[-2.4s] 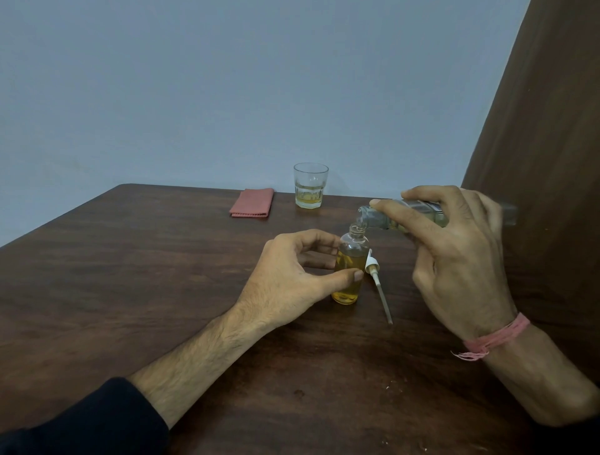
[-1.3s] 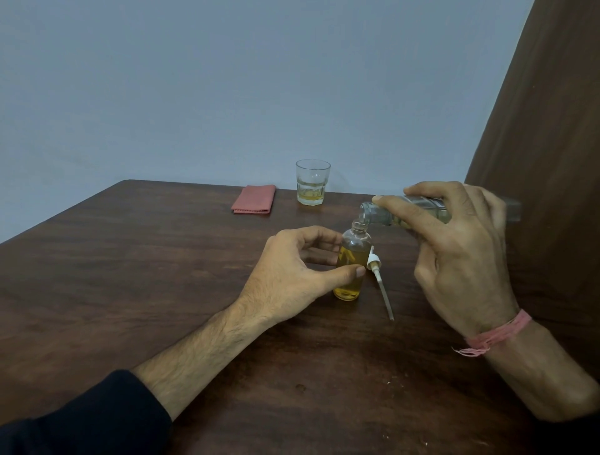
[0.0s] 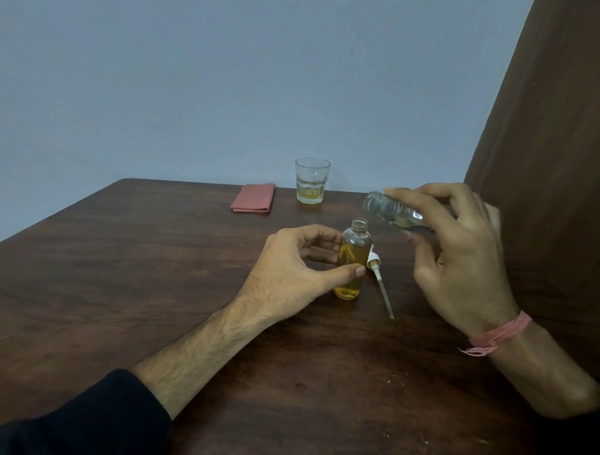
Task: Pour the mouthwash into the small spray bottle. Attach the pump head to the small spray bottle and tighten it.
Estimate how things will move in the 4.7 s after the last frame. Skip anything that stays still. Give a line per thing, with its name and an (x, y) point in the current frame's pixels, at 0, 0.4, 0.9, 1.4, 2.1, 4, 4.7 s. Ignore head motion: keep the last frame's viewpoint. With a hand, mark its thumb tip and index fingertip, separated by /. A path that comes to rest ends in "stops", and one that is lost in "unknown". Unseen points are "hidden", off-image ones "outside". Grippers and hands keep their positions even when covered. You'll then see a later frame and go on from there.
Listerine mouthwash bottle: (412, 214) (422, 230) (451, 235) (448, 237) (457, 226) stops
small clear spray bottle: (352, 262) (351, 259) (335, 250) (333, 250) (340, 253) (362, 267) (359, 268)
white pump head with tube: (375, 264) (375, 264) (375, 264) (375, 264) (375, 264) (410, 207) (367, 224)
left hand: (358, 266)/(345, 239) (357, 266)/(348, 239) (344, 257)/(331, 230) (341, 256)/(329, 229) (348, 261)/(337, 230) (369, 282)/(357, 245) (368, 276)/(359, 236)
right hand: (417, 238)/(399, 190) (415, 226)/(432, 182) (463, 228)/(458, 193) (464, 219)/(461, 191) (382, 248)/(379, 236) (409, 214)/(431, 160) (375, 237)/(373, 200)

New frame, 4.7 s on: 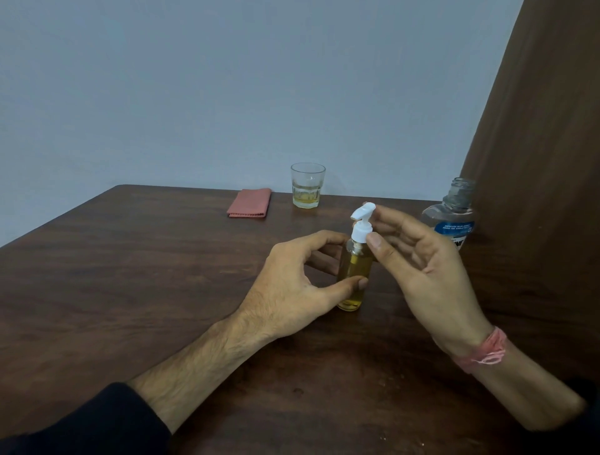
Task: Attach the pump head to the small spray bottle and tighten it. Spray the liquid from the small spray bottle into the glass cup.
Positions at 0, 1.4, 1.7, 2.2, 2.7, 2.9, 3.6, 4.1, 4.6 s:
small clear spray bottle: (354, 273) (355, 276) (358, 278) (360, 277) (353, 265) (349, 264) (353, 248) (356, 242) (360, 245)
white pump head with tube: (362, 229) (363, 231) (366, 231) (371, 230) (361, 219) (357, 219) (359, 209) (363, 206) (366, 209)
glass cup: (307, 186) (307, 186) (307, 186) (307, 186) (307, 186) (307, 186) (307, 186) (310, 186) (298, 201)
left hand: (363, 280)/(354, 240) (361, 283)/(356, 247) (359, 284)/(359, 250) (364, 284)/(361, 245) (358, 275)/(350, 231) (359, 287)/(339, 222) (312, 177)/(305, 177) (326, 188)/(295, 171) (312, 203)/(284, 178)
right hand: (370, 242)/(367, 206) (373, 243)/(362, 222) (370, 243)/(357, 224) (370, 242)/(367, 226) (358, 229)/(358, 218) (350, 232)/(360, 209) (339, 260)/(371, 181) (341, 265)/(374, 182) (344, 262)/(380, 178)

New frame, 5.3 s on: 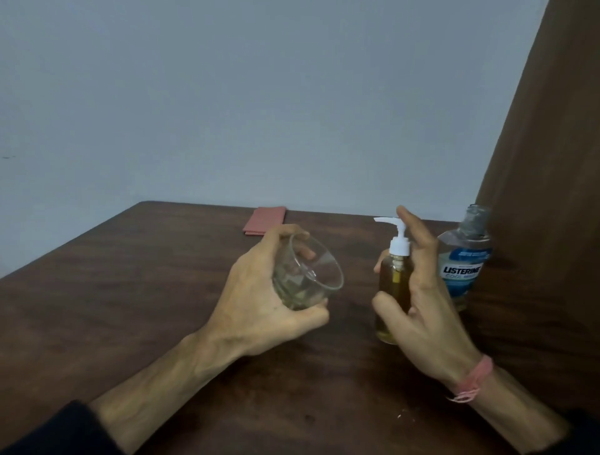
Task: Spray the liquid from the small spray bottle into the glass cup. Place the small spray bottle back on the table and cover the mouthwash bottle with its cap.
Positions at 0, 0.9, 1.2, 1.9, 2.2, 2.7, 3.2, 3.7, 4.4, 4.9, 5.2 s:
small clear spray bottle: (394, 296) (379, 311) (377, 312) (388, 309) (382, 310) (400, 305) (386, 300) (384, 290) (386, 285) (382, 290) (383, 281)
white pump head with tube: (399, 243) (368, 280) (366, 281) (377, 278) (372, 278) (395, 257) (395, 253) (391, 249) stops
glass cup: (307, 272) (316, 292) (324, 300) (319, 299) (323, 299) (316, 291) (296, 254) (315, 200) stops
left hand: (323, 304)/(306, 236) (336, 321)/(315, 250) (338, 332)/(322, 261) (336, 331)/(321, 257) (338, 334)/(324, 263) (336, 320)/(314, 253) (328, 264)/(291, 210) (338, 204)/(300, 176) (336, 211)/(296, 184) (381, 311)/(370, 262) (387, 295)/(380, 281)
right hand: (380, 296)/(401, 208) (362, 316)/(354, 253) (352, 313)/(351, 253) (371, 313)/(363, 251) (360, 310)/(359, 252) (378, 289)/(397, 228) (379, 280)/(386, 235) (371, 280)/(378, 241) (372, 281)/(375, 243) (366, 285)/(373, 245) (370, 274)/(375, 230)

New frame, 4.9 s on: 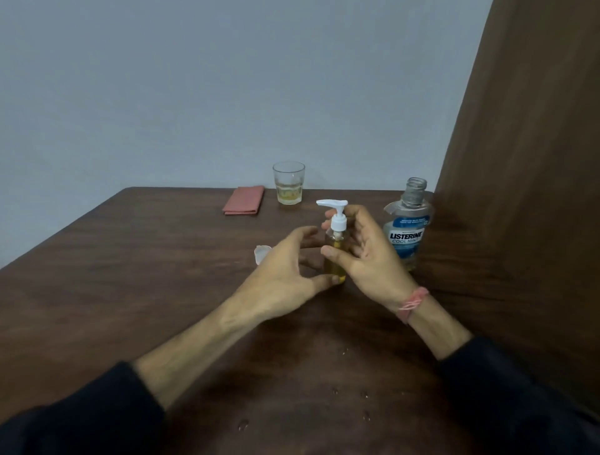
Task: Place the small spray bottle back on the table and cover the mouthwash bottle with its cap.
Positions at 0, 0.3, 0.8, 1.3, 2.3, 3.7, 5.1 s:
Listerine mouthwash bottle: (407, 230) (407, 230) (407, 230) (407, 230) (407, 230) (318, 233) (303, 242)
small clear spray bottle: (335, 256) (336, 249) (345, 222) (349, 185) stops
white pump head with tube: (338, 220) (341, 219) (348, 191) (352, 160) stops
translucent mouthwash cap: (262, 254) (262, 254) (262, 254) (262, 254) (262, 254) (278, 197) (267, 197)
left hand: (336, 274)/(328, 233) (343, 260)/(338, 249) (357, 235)/(341, 218) (357, 198)/(345, 186) (326, 218)/(320, 216) (277, 192)/(288, 181) (279, 193)/(269, 188)
right hand: (323, 253)/(328, 218) (324, 243)/(330, 205) (351, 180)/(348, 175) (355, 153)/(351, 148) (402, 191)/(381, 213) (314, 248)/(314, 223) (307, 258)/(308, 224)

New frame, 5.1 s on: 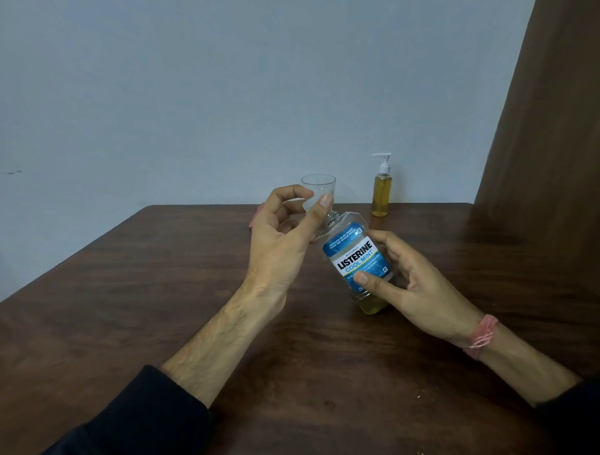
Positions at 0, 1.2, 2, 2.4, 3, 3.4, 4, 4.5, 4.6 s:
Listerine mouthwash bottle: (354, 257) (361, 259) (379, 247) (405, 235) (452, 189) (452, 182) (458, 178) stops
translucent mouthwash cap: (318, 204) (325, 207) (370, 191) (411, 184) (460, 152) (458, 148) (467, 141) stops
left hand: (328, 200)/(314, 196) (321, 209)/(323, 201) (373, 278)/(361, 243) (384, 263)/(377, 244) (438, 211)/(425, 201) (436, 204)/(424, 194) (421, 233)/(411, 217) (373, 273)/(369, 245) (343, 272)/(338, 249)
right hand: (359, 275)/(356, 236) (375, 265)/(361, 234) (385, 254)/(377, 230) (395, 264)/(395, 232) (446, 212)/(453, 203) (447, 208)/(456, 196) (431, 221)/(438, 216) (395, 267)/(384, 258) (386, 271)/(364, 262)

